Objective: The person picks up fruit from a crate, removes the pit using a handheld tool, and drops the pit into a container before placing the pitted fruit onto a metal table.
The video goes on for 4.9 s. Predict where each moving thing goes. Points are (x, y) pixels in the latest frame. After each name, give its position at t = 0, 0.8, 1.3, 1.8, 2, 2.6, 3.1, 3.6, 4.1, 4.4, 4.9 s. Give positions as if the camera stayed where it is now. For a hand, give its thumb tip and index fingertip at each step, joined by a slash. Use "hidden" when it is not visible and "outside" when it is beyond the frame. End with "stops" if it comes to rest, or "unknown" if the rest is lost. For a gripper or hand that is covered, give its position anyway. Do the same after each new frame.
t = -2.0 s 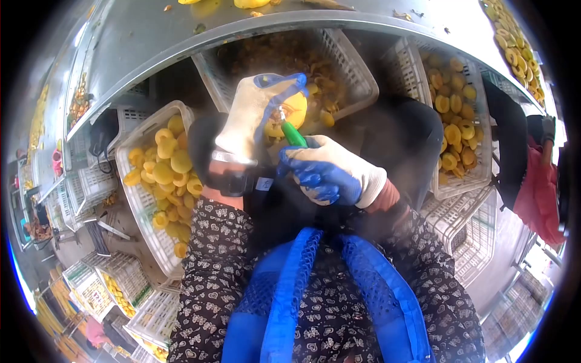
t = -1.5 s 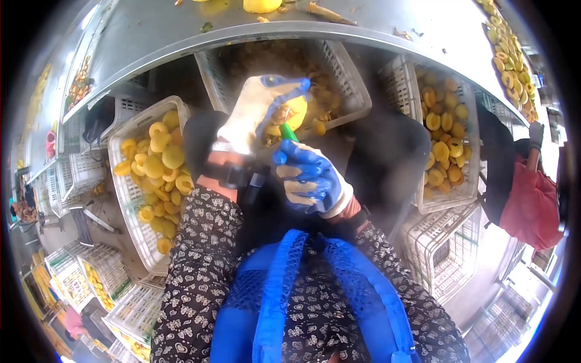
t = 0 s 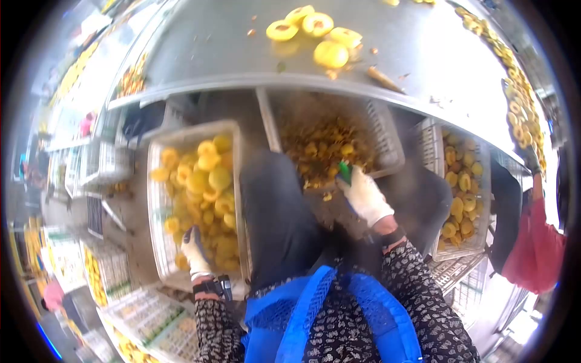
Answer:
green-handled pitting tool: (345, 172) (372, 154) (338, 157) (350, 134) (380, 128) (335, 160) (333, 165) (331, 161) (345, 177) (347, 184) (337, 178)
yellow peach half: (331, 54) (327, 48) (312, 132) (332, 148) (326, 137) (329, 139) (331, 145) (329, 141) (338, 157) (339, 163) (333, 154)
left hand: (194, 228)/(193, 224) (338, 44)/(329, 37) (310, 112)/(318, 103) (338, 141)/(339, 121) (332, 131)/(329, 112) (328, 128)/(331, 121) (332, 129)/(335, 130) (324, 119)/(331, 124) (340, 128)/(345, 137) (344, 131)/(345, 141) (332, 129)/(332, 132)
right hand: (341, 179)/(349, 171) (367, 160)/(368, 162) (332, 171)/(343, 166) (346, 149)/(353, 137) (361, 140)/(365, 143) (328, 179)/(338, 175) (327, 182)/(334, 180) (326, 178)/(328, 178) (335, 196)/(335, 199) (334, 199)/(331, 202) (326, 195)/(325, 202)

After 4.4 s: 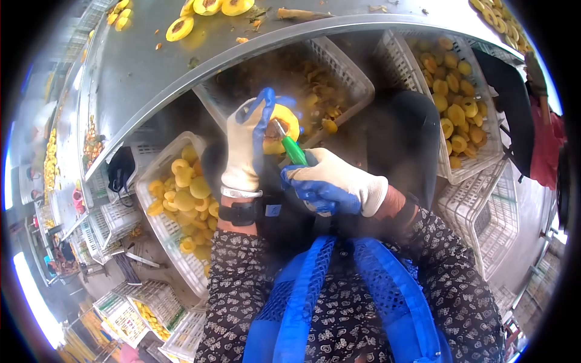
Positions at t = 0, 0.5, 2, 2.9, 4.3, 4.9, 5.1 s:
green-handled pitting tool: (292, 150) (277, 148) (296, 114) (304, 89) (281, 134) (294, 136) (291, 139)
yellow peach half: (281, 128) (269, 123) (255, 113) (276, 108) (272, 119) (280, 125) (280, 123)
left hand: (263, 94)/(280, 101) (249, 100)/(259, 99) (218, 94)/(250, 83) (274, 107)/(273, 89) (258, 97)/(263, 92) (270, 100)/(273, 94) (272, 96)/(277, 94)
right hand: (282, 173)/(284, 177) (271, 174)/(276, 180) (282, 132)/(290, 134) (288, 106)/(297, 106) (279, 156)/(292, 150) (292, 155)/(308, 149) (288, 156)/(295, 154)

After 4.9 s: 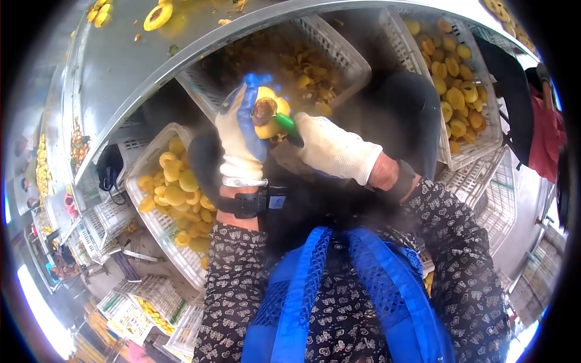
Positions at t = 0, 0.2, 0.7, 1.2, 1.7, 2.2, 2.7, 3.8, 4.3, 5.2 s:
green-handled pitting tool: (285, 123) (282, 126) (286, 121) (282, 91) (294, 45) (277, 111) (270, 112) (266, 124) (271, 117) (293, 127)
yellow peach half: (270, 113) (270, 110) (270, 108) (244, 95) (263, 98) (249, 90) (251, 92) (250, 98) (244, 100) (275, 110)
left hand: (257, 86)/(261, 78) (259, 81)/(265, 78) (244, 81)/(259, 81) (212, 84)/(231, 65) (249, 93)/(236, 71) (209, 83)/(240, 65) (207, 79)/(241, 64) (210, 81)/(238, 70) (196, 87)/(238, 70) (245, 77)/(268, 88)
right hand: (284, 146)/(301, 138) (280, 146)/(287, 143) (285, 145)/(293, 133) (261, 109)/(265, 109) (280, 72)/(288, 71) (267, 131)/(278, 131) (261, 132)/(259, 143) (258, 147)/(264, 156) (269, 139)/(282, 129) (293, 151)/(303, 146)

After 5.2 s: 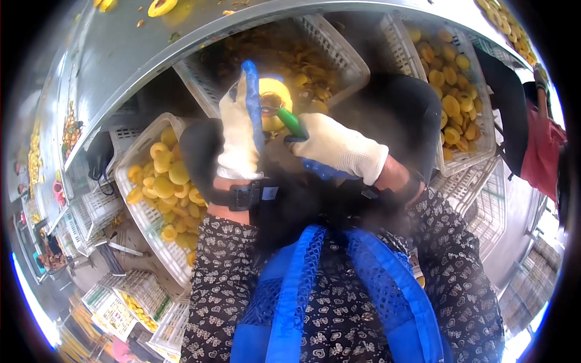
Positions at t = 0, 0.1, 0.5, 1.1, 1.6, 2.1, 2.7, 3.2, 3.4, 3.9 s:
green-handled pitting tool: (290, 121) (288, 119) (285, 119) (277, 107) (270, 120) (265, 124) (277, 123) (261, 124) (245, 121) (264, 113)
yellow peach half: (273, 103) (274, 101) (273, 101) (246, 84) (258, 94) (254, 97) (266, 99) (258, 97) (253, 94) (263, 95)
left hand: (246, 66)/(267, 80) (246, 66)/(269, 79) (247, 65)/(272, 78) (208, 71)/(238, 57) (235, 66)/(253, 66) (227, 71)/(249, 73) (242, 74)/(259, 79) (235, 69)/(248, 71) (230, 64)/(248, 67) (239, 65)/(260, 70)
right hand: (288, 144)/(298, 141) (289, 144)/(297, 145) (290, 141)/(296, 136) (267, 128)/(278, 130) (260, 143)/(263, 155) (258, 151)/(260, 158) (269, 144)/(278, 157) (249, 145)/(254, 156) (239, 137)/(245, 151) (264, 130)/(263, 146)

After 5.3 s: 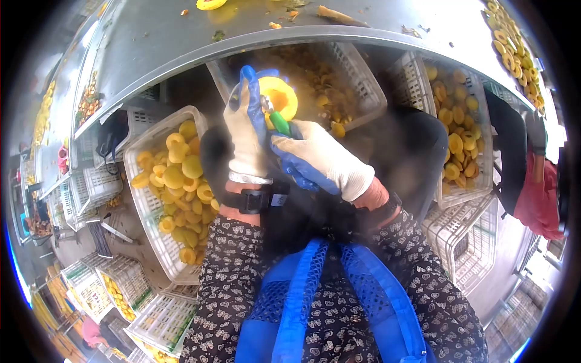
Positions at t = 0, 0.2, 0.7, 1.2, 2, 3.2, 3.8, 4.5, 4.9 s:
green-handled pitting tool: (279, 123) (295, 122) (313, 127) (331, 117) (351, 99) (331, 95) (327, 92) (322, 107) (297, 126)
yellow peach half: (276, 100) (274, 100) (167, 214) hidden hidden hidden hidden hidden hidden
yellow peach half: hidden hidden hidden outside outside (295, 100) (301, 97) (282, 105) (281, 109)
left hand: (250, 77)/(270, 78) (249, 77)/(276, 74) (165, 211)/(161, 207) (160, 206)/(158, 202) (272, 0)/outside (269, 84)/(294, 75) (281, 99)/(289, 82) (282, 98)/(281, 78) (252, 86)/(281, 83)
right hand: (272, 138)/(274, 147) (297, 132)/(290, 152) (307, 138)/(314, 145) (319, 126)/(325, 132) (342, 105)/(337, 113) (314, 104)/(313, 111) (329, 94)/(323, 111) (307, 121)/(319, 122) (293, 147)/(308, 135)

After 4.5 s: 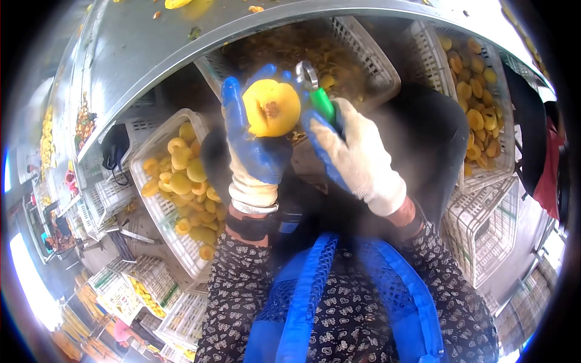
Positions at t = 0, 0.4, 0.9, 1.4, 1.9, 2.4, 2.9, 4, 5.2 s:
green-handled pitting tool: (321, 103) (295, 126) (303, 135) (302, 132) (321, 158) (315, 164) (315, 171) (302, 111) (311, 108)
yellow peach half: (271, 108) (274, 110) (293, 119) (291, 115) (310, 133) (305, 134) (310, 145) (139, 178) hidden
yellow peach half: (179, 3) (179, 3) (179, 3) (179, 3) (179, 3) (179, 3) (179, 3) (179, 3) outside
left hand: (269, 103)/(266, 76) (232, 91)/(270, 78) (272, 86)/(293, 89) (280, 83)/(294, 83) (318, 96)/(326, 107) (300, 97)/(317, 104) (321, 112)/(318, 112) (119, 179)/(122, 160) outside
right hand: (305, 124)/(321, 121) (294, 152)/(310, 136) (304, 161)/(317, 150) (308, 157)/(316, 147) (314, 177)/(310, 184) (322, 174)/(314, 198) (327, 175)/(321, 198) (291, 130)/(300, 134) (306, 120)/(318, 119)

